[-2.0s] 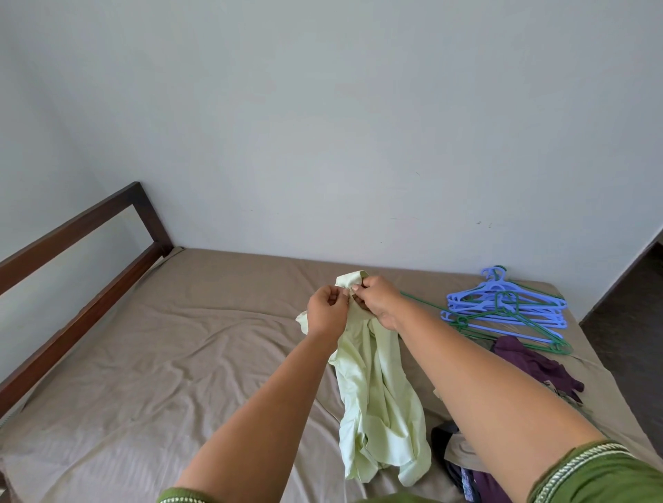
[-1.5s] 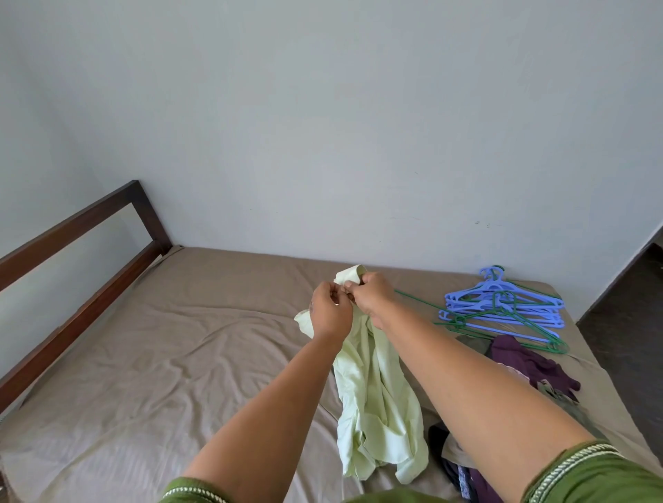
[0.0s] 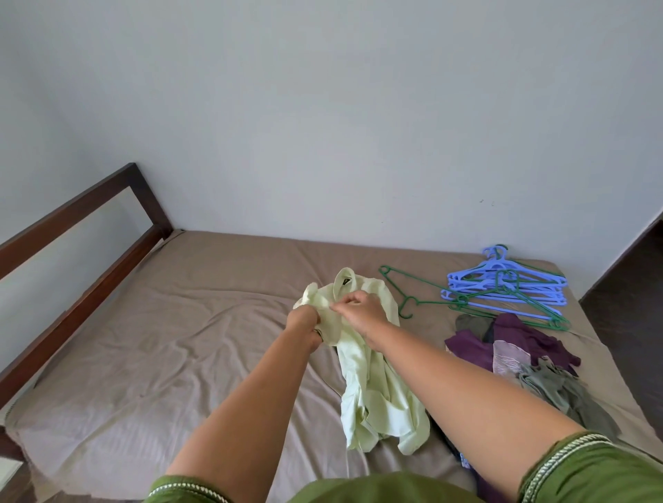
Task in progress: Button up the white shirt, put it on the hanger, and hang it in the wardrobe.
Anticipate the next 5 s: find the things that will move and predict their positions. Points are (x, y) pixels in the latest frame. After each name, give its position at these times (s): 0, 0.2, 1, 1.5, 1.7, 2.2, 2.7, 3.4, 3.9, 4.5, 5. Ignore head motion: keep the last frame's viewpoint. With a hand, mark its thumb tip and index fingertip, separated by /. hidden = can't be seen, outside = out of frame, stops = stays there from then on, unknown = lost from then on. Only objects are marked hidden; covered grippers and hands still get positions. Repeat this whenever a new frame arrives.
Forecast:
pale greenish-white button-up shirt: (370, 368) (371, 372) (370, 331) (363, 338) (360, 345) (365, 354) (366, 333) (366, 333) (366, 333) (361, 372) (373, 378)
green plastic hanger: (416, 290) (416, 290) (416, 290) (416, 290) (416, 290) (416, 290) (416, 290) (419, 296) (364, 304) (333, 309) (352, 311)
left hand: (316, 324)/(320, 306) (328, 291)/(339, 304) (360, 325)/(367, 341) (367, 372)/(334, 353) (361, 400)/(339, 367) (375, 405)/(366, 400) (396, 326)/(386, 312) (406, 304)/(389, 314) (351, 315)/(357, 315) (317, 324)/(322, 324) (335, 328)/(341, 330)
right hand: (328, 306)/(337, 302) (326, 318)/(336, 314) (390, 341)/(397, 342) (377, 366)/(400, 344) (384, 394)/(397, 358) (405, 388)/(393, 380) (418, 326)/(418, 322) (416, 322)/(415, 326) (390, 316)/(387, 319) (390, 347)/(380, 331) (370, 317)/(383, 308)

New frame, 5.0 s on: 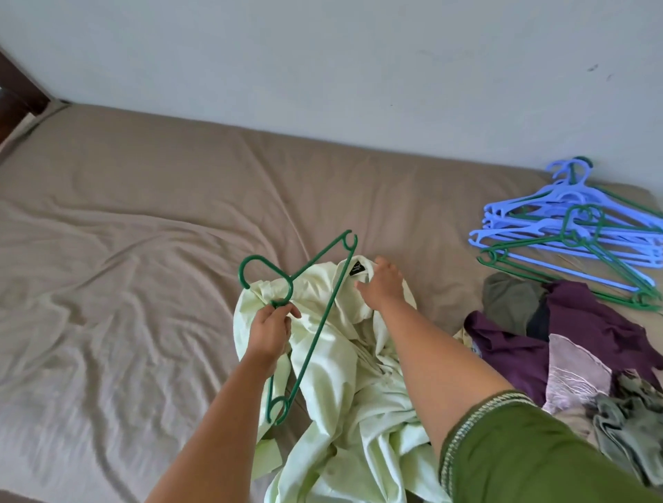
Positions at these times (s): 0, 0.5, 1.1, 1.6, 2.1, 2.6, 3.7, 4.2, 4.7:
pale greenish-white button-up shirt: (347, 384) (354, 373) outside outside hidden hidden hidden hidden hidden
green plastic hanger: (306, 316) (311, 320) (200, 335) hidden hidden hidden hidden hidden hidden
left hand: (287, 311)/(296, 319) (288, 298)/(305, 324) (65, 230)/(131, 386) unknown
right hand: (352, 281)/(376, 264) (394, 252)/(390, 246) outside/(647, 34) unknown

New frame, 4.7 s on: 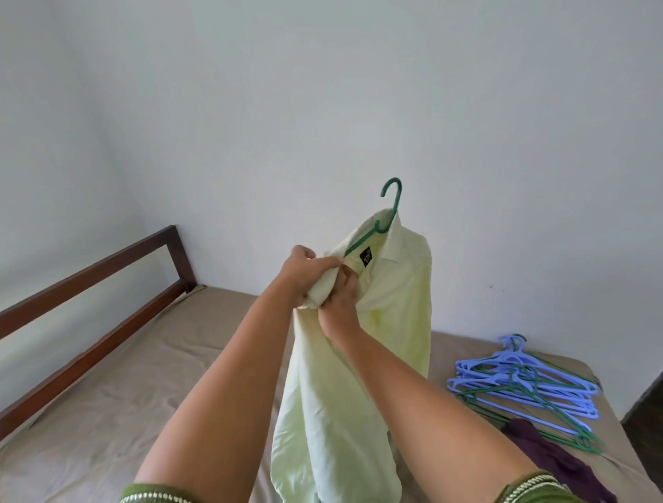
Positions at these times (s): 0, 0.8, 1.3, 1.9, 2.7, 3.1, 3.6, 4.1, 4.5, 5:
pale greenish-white button-up shirt: (342, 373) (318, 335) (316, 327) (324, 340) (322, 343) (323, 350) (333, 347) (334, 349) (325, 341) (307, 336)
green plastic hanger: (373, 236) (332, 204) (302, 218) (334, 236) (335, 230) (342, 239) (345, 235) (337, 246) (327, 242) (310, 225)
left hand: (345, 256)/(324, 260) (287, 212)/(279, 225) (269, 222)/(255, 209) (272, 265)/(273, 269) (239, 266)/(248, 258) (253, 280)/(254, 269) (251, 274)/(256, 259) (296, 278)/(278, 265) (303, 269)/(304, 271) (280, 245)/(267, 254)
right hand: (317, 283)/(329, 261) (367, 227)/(388, 216) (360, 224)/(350, 198) (385, 234)/(374, 215) (393, 245)/(382, 236) (397, 254)/(387, 244) (400, 258)/(393, 249) (394, 255)/(384, 249) (373, 243)/(387, 222) (382, 244)/(393, 243)

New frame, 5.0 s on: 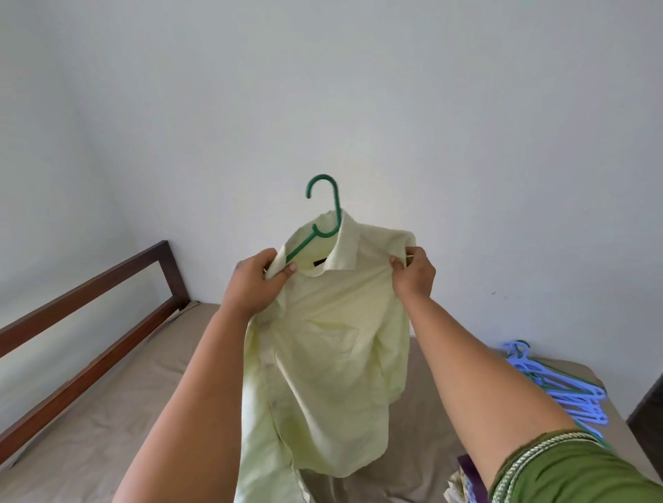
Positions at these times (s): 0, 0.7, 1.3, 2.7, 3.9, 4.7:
pale greenish-white button-up shirt: (323, 358) (323, 358) (321, 360) (335, 373) (336, 378) (350, 390)
green plastic hanger: (323, 241) (293, 246) (328, 255) (350, 280) (356, 280) (360, 297)
left hand: (292, 262)/(279, 272) (245, 273)/(242, 264) (282, 259)/(282, 258) (245, 304)/(250, 299) (242, 281)/(242, 289) (327, 307)/(321, 303)
right hand: (395, 257)/(405, 255) (412, 230)/(412, 239) (321, 248)/(361, 195) (360, 223)/(380, 237) (363, 231)/(381, 240) (350, 239)/(371, 249)

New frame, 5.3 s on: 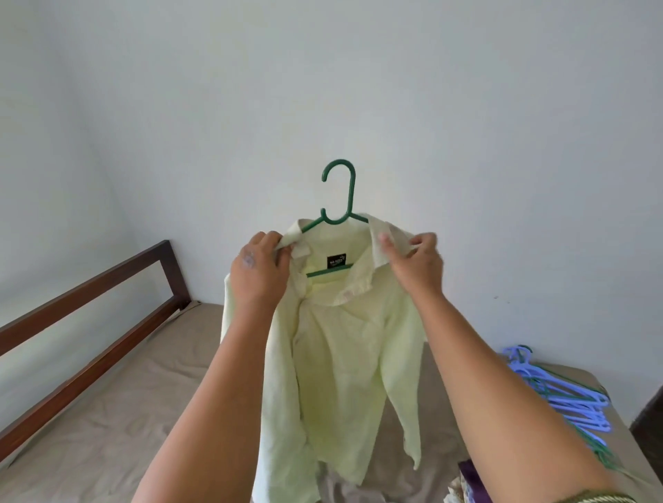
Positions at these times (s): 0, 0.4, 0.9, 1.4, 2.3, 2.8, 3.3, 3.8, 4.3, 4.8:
pale greenish-white button-up shirt: (331, 358) (330, 357) (326, 364) (321, 357) (344, 369) (332, 361) (332, 357) (330, 344) (333, 339) (326, 331)
green plastic hanger: (335, 239) (338, 257) (324, 253) (316, 250) (322, 270) (306, 256) (308, 250) (351, 235) (360, 234) (366, 229)
left hand: (284, 244)/(279, 248) (317, 258)/(294, 263) (307, 242)/(286, 241) (307, 235)/(267, 219) (330, 226)/(335, 240) (307, 208)/(317, 227) (309, 206)/(310, 221) (296, 253)/(287, 249) (264, 233)/(261, 248) (276, 230)/(273, 237)
right hand: (383, 233)/(411, 242) (395, 224)/(380, 220) (339, 257)/(341, 255) (381, 246)/(386, 246) (379, 263)/(392, 253) (404, 276)/(406, 272) (408, 240)/(396, 231) (372, 220)/(388, 224) (380, 217)/(392, 220) (397, 226)/(396, 220)

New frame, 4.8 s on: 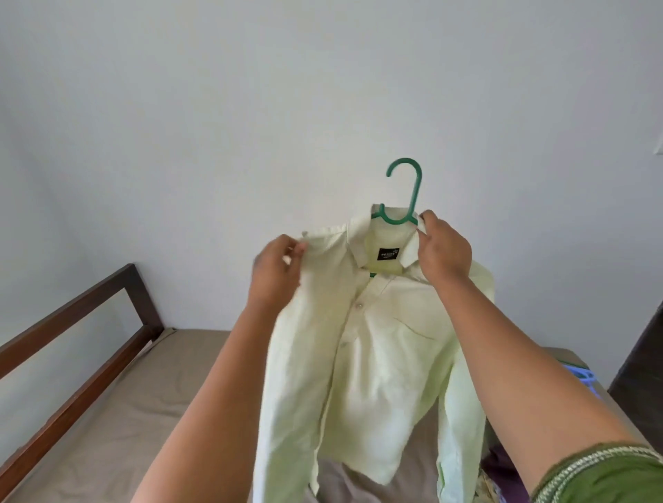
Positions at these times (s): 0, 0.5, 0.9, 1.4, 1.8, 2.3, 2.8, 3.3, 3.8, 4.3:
pale greenish-white button-up shirt: (368, 353) (377, 350) (370, 345) (377, 360) (388, 356) (373, 365) (363, 377) (345, 370) (349, 384) (355, 384)
green plastic hanger: (392, 236) (388, 242) (394, 234) (377, 239) (397, 237) (394, 251) (359, 261) (336, 255) (337, 271) (357, 273)
left hand: (302, 246)/(298, 253) (303, 274)/(293, 276) (297, 243)/(298, 250) (335, 255)/(315, 230) (298, 284)/(301, 260) (284, 287)/(308, 274) (351, 249)/(341, 255) (318, 240)/(316, 250) (324, 255)/(322, 261) (318, 266)/(336, 259)
right hand: (427, 231)/(423, 225) (418, 225)/(420, 222) (431, 224)/(431, 223) (404, 219)/(412, 219) (424, 216)/(436, 225) (416, 232)/(431, 243) (385, 244)/(391, 253) (428, 261)/(429, 257) (390, 249)/(403, 250) (398, 229)/(403, 243)

